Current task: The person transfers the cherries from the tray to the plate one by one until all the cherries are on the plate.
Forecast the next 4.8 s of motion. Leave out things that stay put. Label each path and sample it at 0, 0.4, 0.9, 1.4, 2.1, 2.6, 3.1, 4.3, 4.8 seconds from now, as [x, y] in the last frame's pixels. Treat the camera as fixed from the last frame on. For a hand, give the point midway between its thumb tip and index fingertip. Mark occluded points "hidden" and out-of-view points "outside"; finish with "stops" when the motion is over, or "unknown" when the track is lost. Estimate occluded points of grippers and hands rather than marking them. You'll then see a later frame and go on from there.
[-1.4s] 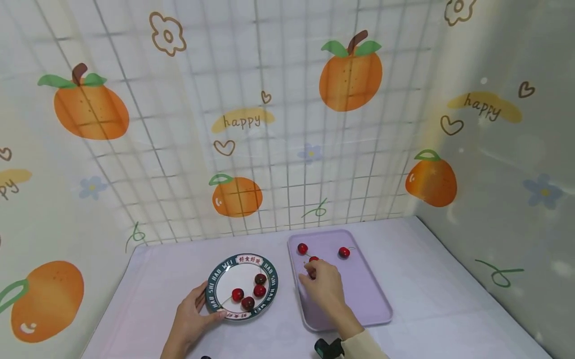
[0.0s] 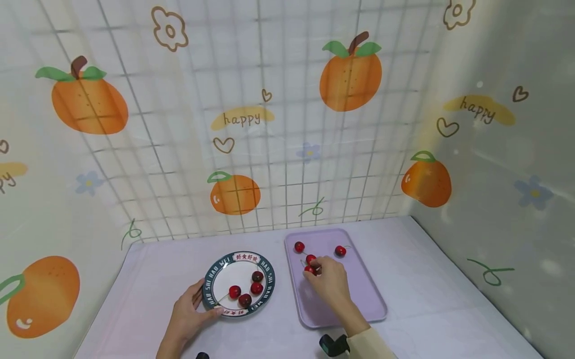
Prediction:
red cherry: [310, 270] [299, 263] [275, 261] [254, 269] [242, 277] [242, 279] [241, 283] stops
right hand: [325, 265] [315, 259] [291, 256] [269, 262] [258, 270] [260, 274] [261, 275] [294, 260] [324, 264]

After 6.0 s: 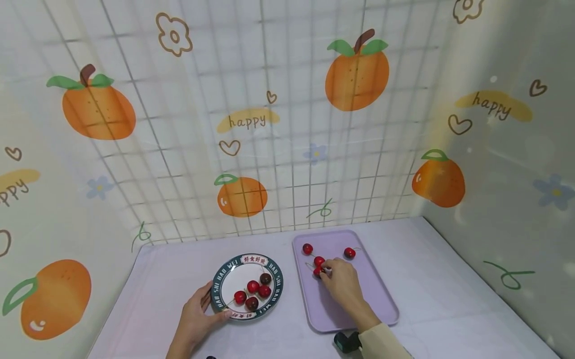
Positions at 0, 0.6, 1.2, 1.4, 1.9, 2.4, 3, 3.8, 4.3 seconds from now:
red cherry: [319, 261] [320, 261] [324, 265] [327, 266] [329, 258] [321, 255] [291, 256] [252, 272] [242, 281]
right hand: [338, 267] [338, 267] [344, 260] [347, 257] [349, 247] [340, 242] [312, 242] [273, 259] [263, 267]

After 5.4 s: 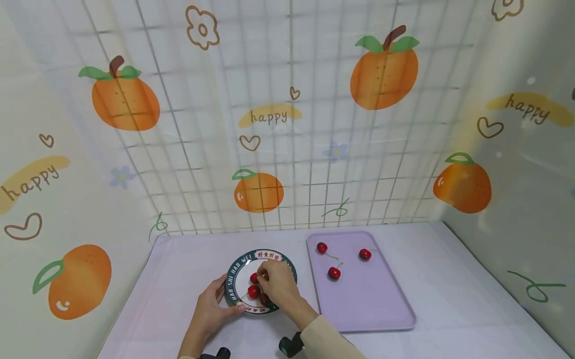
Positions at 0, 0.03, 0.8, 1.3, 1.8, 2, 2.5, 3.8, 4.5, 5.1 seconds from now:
red cherry: [333, 273] [333, 273] [333, 273] [333, 273] [333, 273] [333, 273] [336, 275] [331, 261] [316, 247] [279, 254]
right hand: [278, 271] [278, 272] [318, 263] [345, 252] [357, 255] [359, 257] [357, 261] [358, 254] [342, 240] [305, 245]

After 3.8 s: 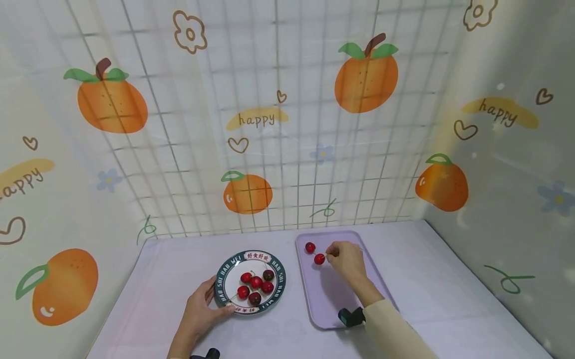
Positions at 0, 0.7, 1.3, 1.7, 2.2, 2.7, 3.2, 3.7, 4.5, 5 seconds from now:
red cherry: [319, 259] [304, 246] [268, 254] [256, 264] [255, 269] stops
right hand: [345, 252] [329, 238] [294, 245] [280, 255] [280, 262] [292, 261] [326, 248] [351, 241] [365, 246] [365, 249]

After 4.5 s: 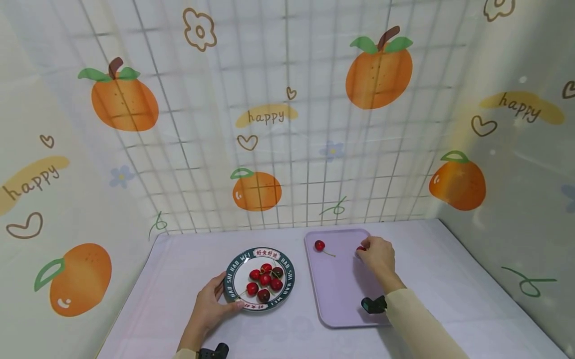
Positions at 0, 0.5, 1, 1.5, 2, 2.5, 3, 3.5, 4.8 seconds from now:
red cherry: [361, 249] [361, 250] [355, 245] [325, 235] [285, 242] [251, 261] [244, 277] [242, 281] [243, 282]
right hand: [375, 245] [375, 248] [370, 242] [341, 232] [302, 239] [269, 257] [262, 271] [263, 278] [292, 246]

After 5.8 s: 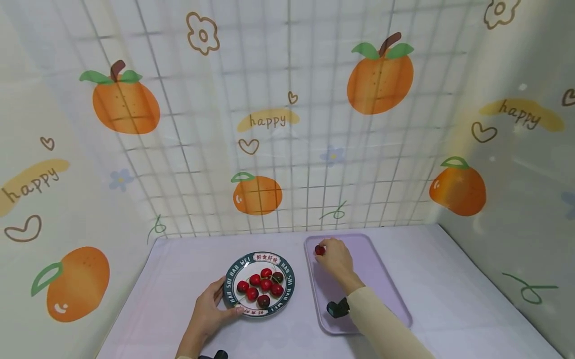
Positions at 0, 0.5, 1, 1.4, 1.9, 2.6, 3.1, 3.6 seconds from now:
red cherry: [320, 250] [319, 249] [318, 246] [306, 238] [274, 241] [239, 270] [248, 269] [245, 269]
right hand: [335, 248] [335, 246] [334, 244] [322, 235] [292, 238] [270, 257] [269, 263] [266, 267]

